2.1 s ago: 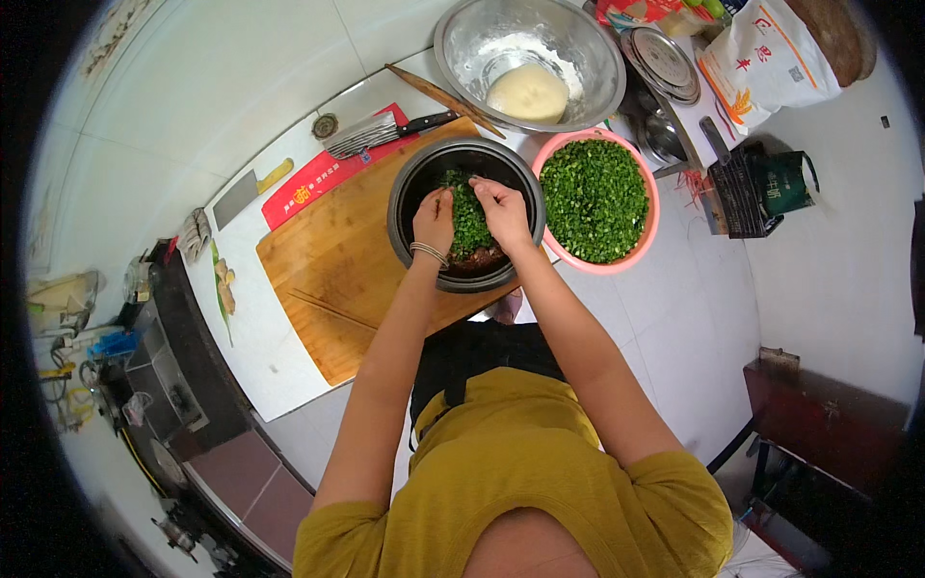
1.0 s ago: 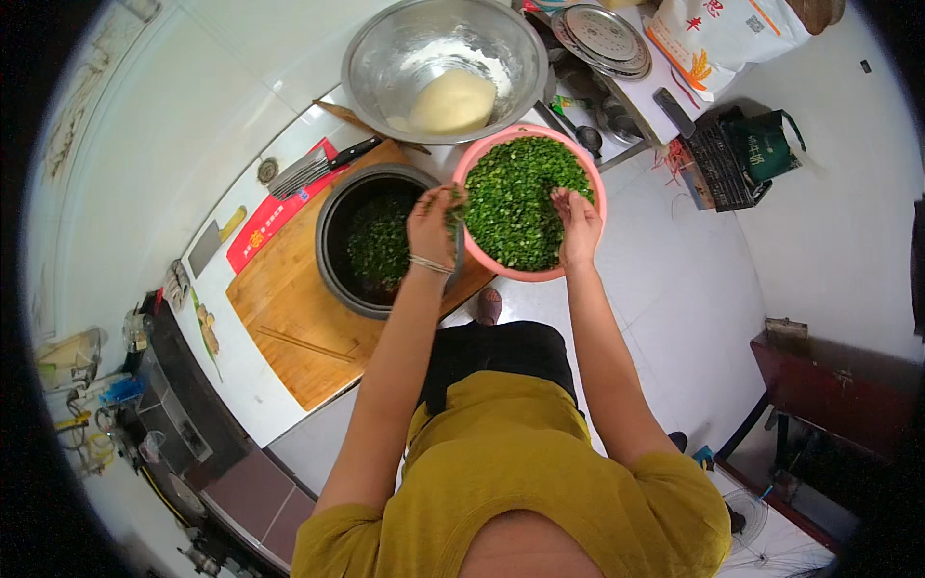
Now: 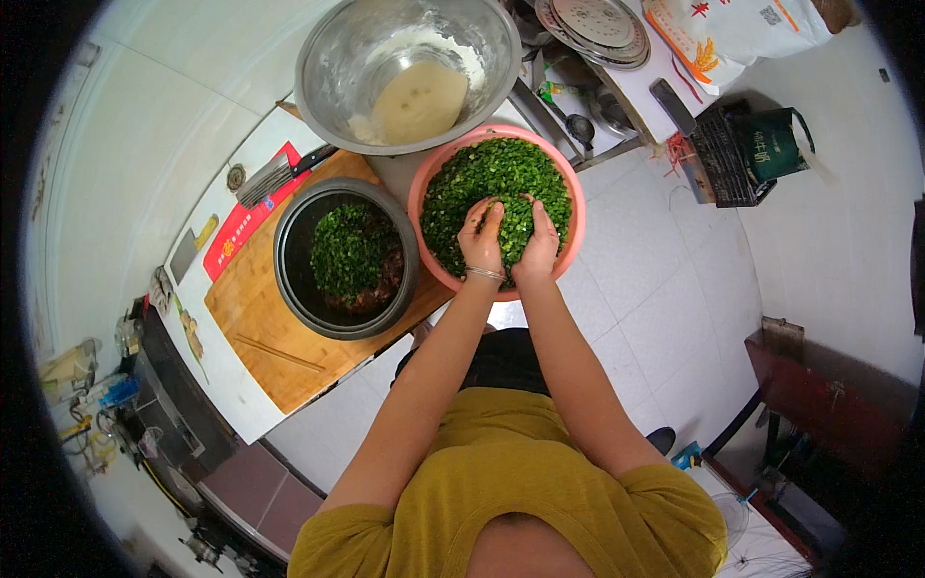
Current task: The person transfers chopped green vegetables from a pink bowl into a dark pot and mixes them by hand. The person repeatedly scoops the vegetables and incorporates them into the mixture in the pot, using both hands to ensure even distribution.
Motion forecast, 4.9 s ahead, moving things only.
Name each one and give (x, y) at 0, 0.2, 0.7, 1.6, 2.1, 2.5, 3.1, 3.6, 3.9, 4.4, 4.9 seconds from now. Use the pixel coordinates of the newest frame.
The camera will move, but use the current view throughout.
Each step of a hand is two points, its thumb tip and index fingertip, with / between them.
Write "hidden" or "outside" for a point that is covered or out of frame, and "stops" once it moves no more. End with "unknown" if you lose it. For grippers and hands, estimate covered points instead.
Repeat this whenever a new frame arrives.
handful of chopped greens: (515, 228) (526, 223) (457, 228) (351, 266) hidden hidden hidden hidden hidden hidden hidden
left hand: (496, 206)/(494, 199) (508, 201)/(505, 192) (434, 204)/(435, 194) (338, 242)/(337, 231) (335, 243)/(335, 240) (346, 248)/(348, 234) (344, 248)/(340, 231) (343, 247)/(342, 233) (341, 251)/(341, 238) (358, 250)/(355, 232) (394, 270)/(388, 230)
right hand: (539, 204)/(525, 196) (553, 202)/(538, 192) (488, 198)/(469, 187) (351, 231)/(355, 227) (376, 208)/(364, 209) (376, 200)/(359, 187) (387, 206)/(357, 202) (337, 263)/(335, 225) (348, 297)/(344, 250) (396, 230)/(405, 212) (408, 213)/(421, 197)

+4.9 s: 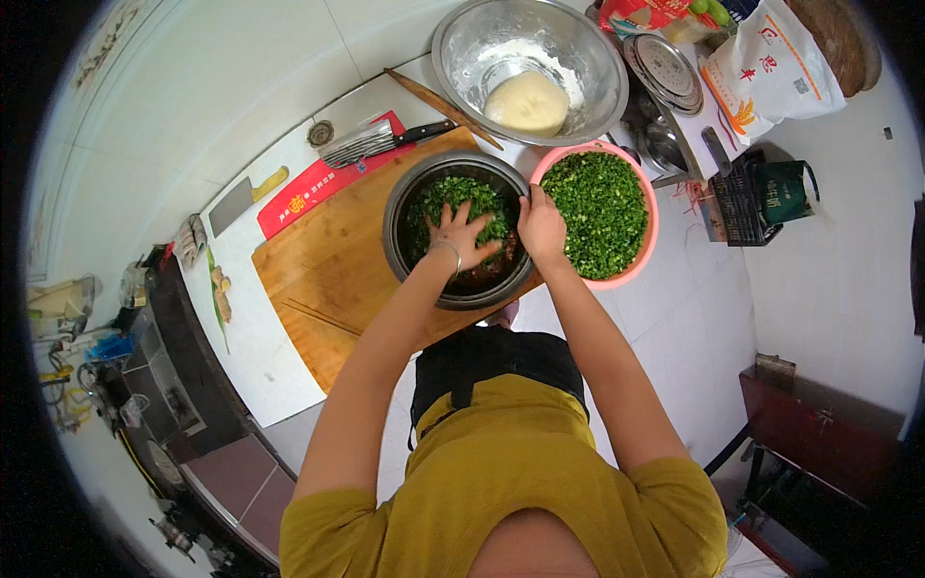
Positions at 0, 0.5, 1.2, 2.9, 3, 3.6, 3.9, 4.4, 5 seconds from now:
left hand: (496, 251)/(491, 214) (465, 241)/(472, 204) (483, 189)/(455, 189) (511, 201)/(502, 198) (512, 205)/(506, 203) (451, 269)/(456, 248) (451, 261)/(440, 236) (485, 265)/(435, 246) (496, 252)/(486, 219)
right hand: (525, 199)/(536, 188) (523, 194)/(531, 186) (518, 191)/(525, 181) stops

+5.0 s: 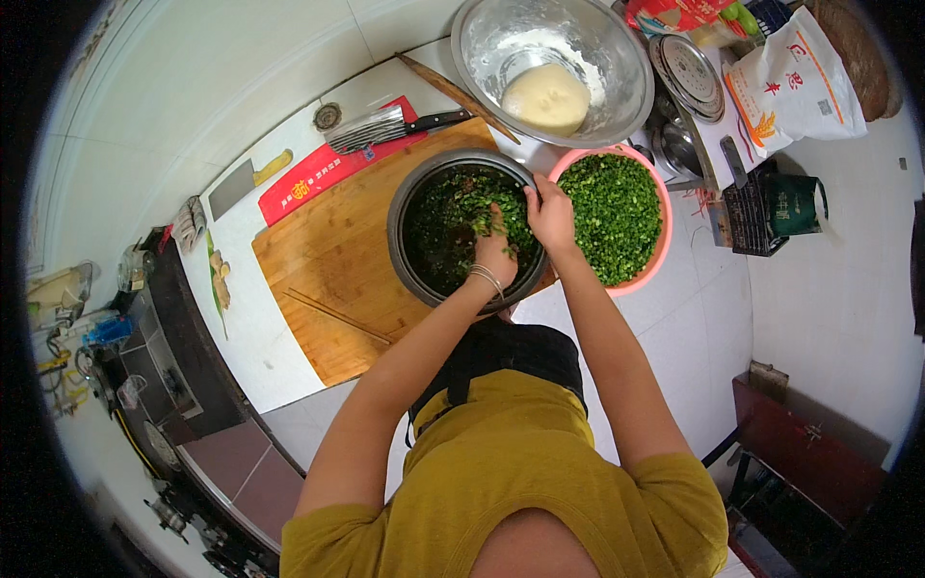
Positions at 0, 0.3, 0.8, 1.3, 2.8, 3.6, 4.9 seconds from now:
left hand: (504, 250)/(496, 215) (501, 259)/(497, 229) (450, 182)/(431, 196) (505, 234)/(501, 219) (495, 237)/(478, 231) (456, 230)/(435, 225) (454, 273)/(462, 248)

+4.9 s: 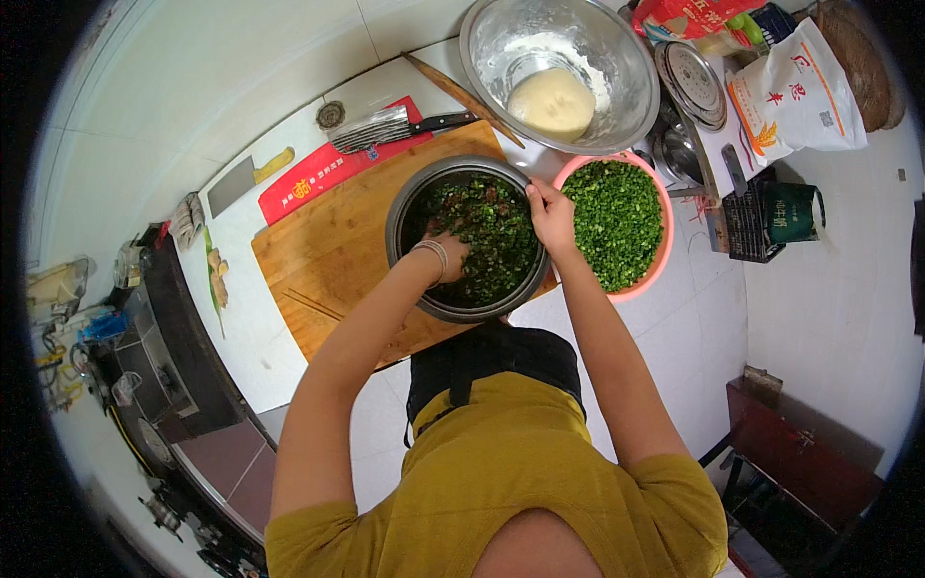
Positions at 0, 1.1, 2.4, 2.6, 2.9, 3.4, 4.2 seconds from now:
left hand: (456, 276)/(464, 252) (521, 271)/(520, 253) (484, 274)/(471, 254) (494, 261)/(473, 262) (507, 224)/(496, 244) (495, 261)/(477, 277) (506, 266)/(497, 258)

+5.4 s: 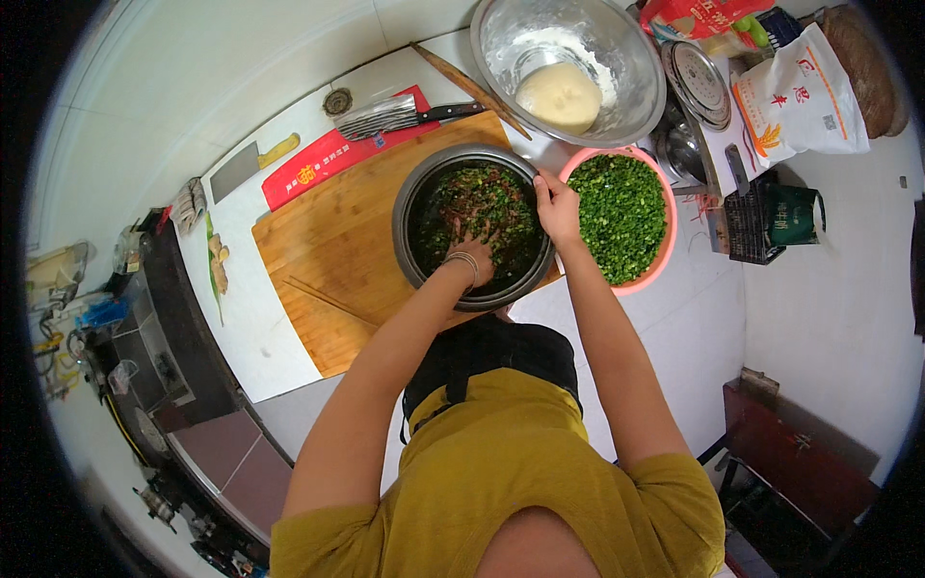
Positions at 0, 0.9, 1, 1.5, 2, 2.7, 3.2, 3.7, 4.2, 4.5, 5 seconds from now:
handful of chopped greens: hidden hidden hidden hidden hidden hidden (620, 196) (654, 224) (570, 221) (473, 224) (472, 230)
left hand: (486, 272)/(485, 260) (513, 196)/(495, 183) (515, 213)/(510, 195) (463, 266)/(462, 252) (460, 232)/(482, 219) (598, 184)/(596, 159) (610, 192)/(623, 172) (642, 217)/(657, 200) (548, 215)/(567, 184) (453, 217)/(463, 199) (453, 224)/(468, 197)
right hand: (538, 179)/(538, 172) (535, 179)/(536, 172) (537, 181)/(537, 174) (535, 182)/(536, 175) (610, 198)/(607, 194) (659, 194)/(658, 183) (639, 183)/(632, 177) (673, 212)/(665, 204) (593, 194)/(581, 185) (498, 196)/(492, 187) (496, 196)/(497, 190)

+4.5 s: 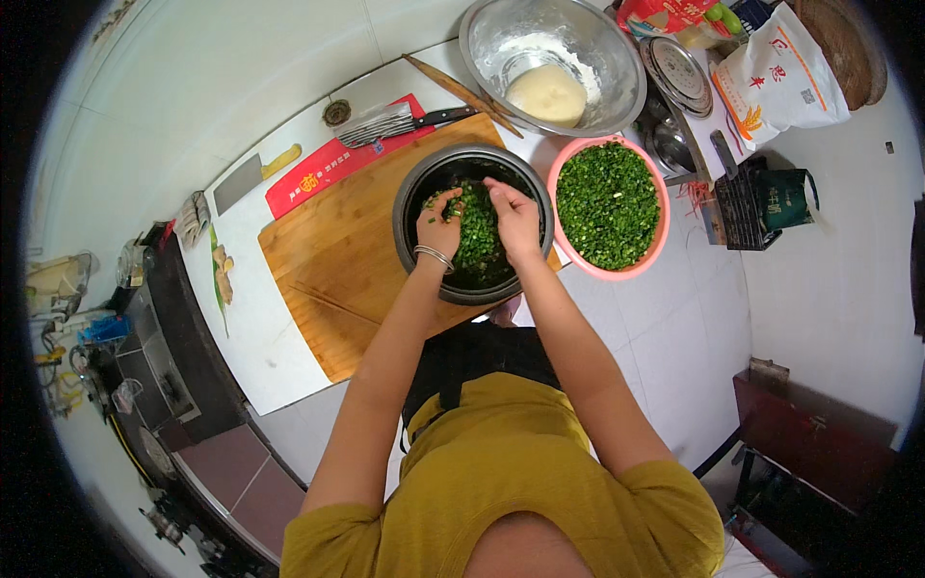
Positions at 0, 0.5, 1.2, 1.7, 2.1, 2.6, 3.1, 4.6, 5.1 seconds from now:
handful of chopped greens: hidden hidden hidden hidden hidden (603, 204) (643, 210) (477, 218) hidden
left hand: (454, 212)/(463, 193) (454, 219)/(467, 192) (453, 207)/(467, 191) (585, 200)/(596, 186) (589, 195)/(590, 176) (596, 196)/(602, 180) (632, 203)/(643, 183) (457, 223)/(472, 201) (465, 231)/(468, 212)
right hand: (496, 187)/(489, 180) (494, 186)/(494, 181) (560, 177)/(540, 177) (651, 201)/(644, 195) (633, 201)/(628, 192) (623, 186)/(616, 181) (665, 194)/(655, 186) (501, 178)/(501, 199) (503, 190)/(503, 193)

